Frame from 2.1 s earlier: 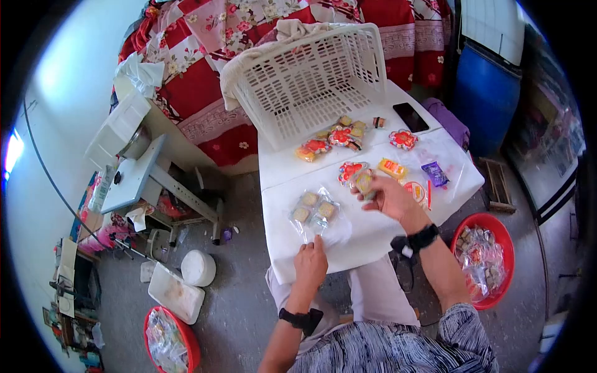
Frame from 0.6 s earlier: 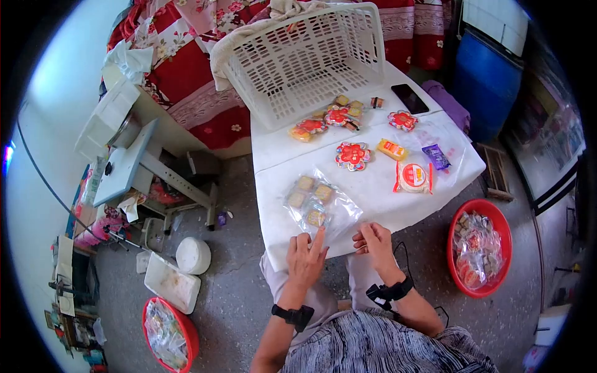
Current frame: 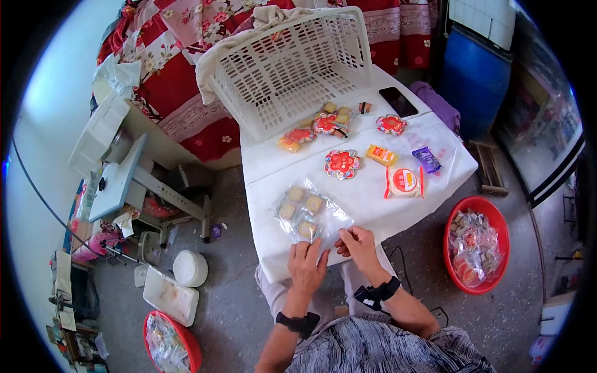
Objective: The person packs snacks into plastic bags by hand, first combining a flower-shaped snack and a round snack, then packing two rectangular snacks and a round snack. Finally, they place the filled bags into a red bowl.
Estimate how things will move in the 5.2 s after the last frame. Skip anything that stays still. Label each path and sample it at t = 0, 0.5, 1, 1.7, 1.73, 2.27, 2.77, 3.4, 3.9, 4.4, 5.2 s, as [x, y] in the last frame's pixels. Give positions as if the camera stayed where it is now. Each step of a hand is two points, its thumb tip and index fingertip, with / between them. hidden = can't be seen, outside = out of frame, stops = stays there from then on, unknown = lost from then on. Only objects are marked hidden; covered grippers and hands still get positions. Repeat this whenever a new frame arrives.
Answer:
clear plastic bag of small pastries: [311, 214] [309, 214] [307, 211] [306, 210] [306, 210] [303, 210] [305, 212] [308, 213] [329, 236] [449, 258] [482, 241]
wrapped square yellow pastry: [306, 229] [306, 229] [306, 229] [306, 229] [306, 229] [306, 229] [306, 229] [306, 229] [328, 251] [445, 263] hidden
small wrapped snack with a black stripe: [342, 120] [342, 120] [342, 120] [345, 182] [345, 186] [345, 251] [328, 228] [325, 220] [347, 238] [454, 256] hidden
left hand: [323, 248]/[319, 238] [315, 244]/[314, 233] [312, 243]/[309, 223] [313, 244]/[310, 224] [313, 243]/[310, 224] [314, 237]/[311, 224] [317, 238]/[312, 224] [318, 247]/[314, 229] [345, 271]/[348, 263] [385, 294]/[387, 281] [370, 277]/[371, 269]
right hand: [341, 229]/[339, 237] [333, 234]/[332, 240] [342, 152]/[350, 146] [347, 118]/[351, 116] [348, 120]/[352, 120] [356, 243]/[351, 246] [336, 229]/[336, 226] [338, 244]/[341, 231] [355, 238]/[345, 233] [461, 269]/[456, 249] [453, 224]/[448, 221]

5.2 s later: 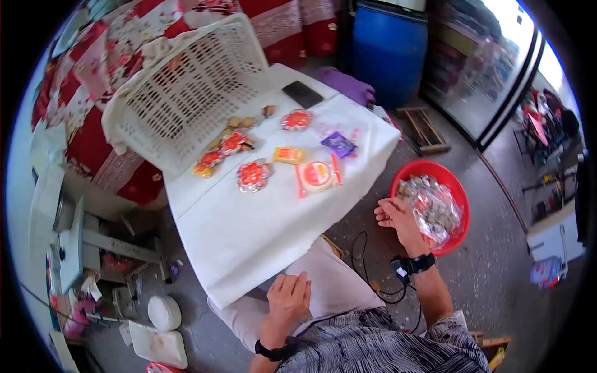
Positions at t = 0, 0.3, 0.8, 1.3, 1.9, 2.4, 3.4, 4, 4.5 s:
plain clear zip bag: hidden hidden [355, 134] [344, 104] [240, 292] [226, 257] [256, 290] [249, 282] [260, 280]
left hand: [307, 280]/[305, 273] [291, 282]/[290, 274] [269, 281]/[265, 275] [275, 281]/[272, 276] [231, 266]/[191, 246] [196, 261]/[199, 263] [239, 277]/[243, 278] [225, 278]/[229, 283] [239, 272]/[245, 276]
right hand: [385, 201]/[380, 200] [320, 197]/[321, 193] [366, 124]/[377, 124] [360, 87]/[366, 90] [225, 262]/[232, 260] [259, 243]/[257, 244] [271, 269]/[271, 270] [263, 281]/[281, 274] [274, 290]/[291, 283]

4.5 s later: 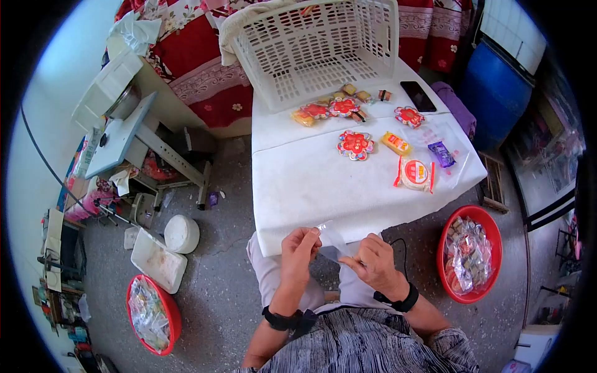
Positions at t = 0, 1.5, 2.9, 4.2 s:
plain clear zip bag: [333, 244] [338, 246] [296, 194] [303, 187]
red flower-shaped snack pack: [343, 106] [343, 106] [343, 106] [345, 150]
left hand: [314, 228]/[318, 234] [329, 241]/[325, 245] [289, 219]/[292, 201] [305, 209]/[304, 197]
right hand: [341, 259]/[364, 259] [345, 233]/[354, 230] [318, 191]/[322, 175] [349, 137]/[353, 149]

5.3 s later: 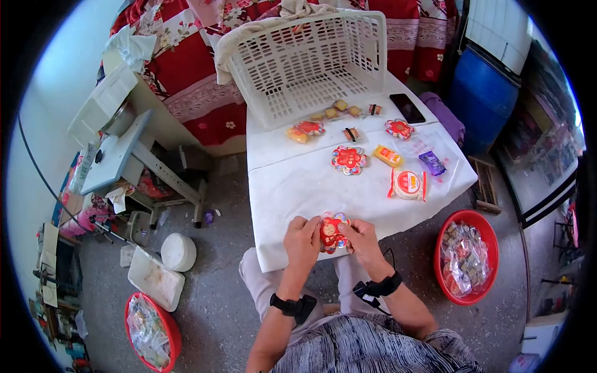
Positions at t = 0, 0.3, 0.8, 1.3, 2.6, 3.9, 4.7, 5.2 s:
plain clear zip bag: [312, 203] [311, 202] [301, 197] [304, 202] [313, 202] [469, 261] stops
red flower-shaped snack pack: [332, 232] [290, 188] [290, 188] [290, 188] [293, 191] hidden hidden hidden
red flower-shaped snack pack: [348, 159] [348, 159] [348, 159] [349, 158] [313, 204] hidden hidden hidden
clear zip bag with red print: [428, 155] [428, 155] [428, 155] [428, 155] [428, 155] [428, 155] [432, 155] [435, 144]
left hand: [317, 224]/[317, 217] [314, 221]/[315, 213] [307, 223]/[308, 215] [309, 232]/[307, 224] [320, 239]/[319, 224] [375, 279]/[380, 266] [354, 272]/[356, 262] [348, 273]/[350, 263]
right hand: [341, 221]/[340, 228] [338, 219]/[331, 214] [330, 204]/[334, 212] [346, 159]/[360, 153] [337, 213]/[334, 221] [458, 282]/[453, 280] [450, 167]/[462, 167] [451, 125]/[454, 130]

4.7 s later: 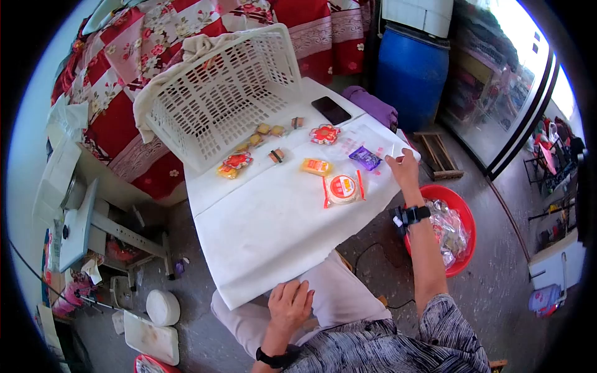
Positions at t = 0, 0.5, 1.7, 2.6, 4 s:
clear zip bag with red print: [366, 149] [364, 138] [261, 249] [268, 245] [249, 232]
left hand: [309, 290]/[307, 282] [304, 292]/[301, 284] [231, 265]/[235, 261] [238, 263]/[243, 260] [270, 270]/[264, 257]
right hand: [386, 155]/[400, 150] [375, 114]/[380, 117] [293, 224]/[282, 217] [297, 235]/[306, 239] [276, 228]/[265, 214]

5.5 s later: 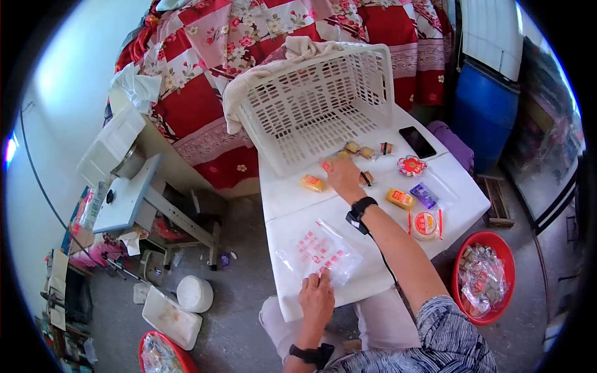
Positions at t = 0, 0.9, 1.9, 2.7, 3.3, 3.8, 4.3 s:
clear zip bag with red print: [317, 254] [327, 256] [332, 250] stops
red flower-shaped snack pack: [332, 166] [363, 282] [320, 240] stops
red flower-shaped snack pack: [411, 166] [411, 166] [411, 166] [407, 166] [413, 151] [370, 275] [347, 253]
left hand: [329, 286]/[326, 268] [344, 276]/[343, 269] [346, 275]/[348, 263] [340, 281]/[336, 260] [339, 277]/[336, 260] [342, 276]/[342, 271] [345, 278]/[347, 269]
right hand: [331, 165]/[333, 163] [381, 268]/[378, 273] [351, 255]/[341, 246] [407, 172]/[417, 158] [426, 151]/[426, 162] [382, 265]/[382, 273] [363, 254]/[357, 258]

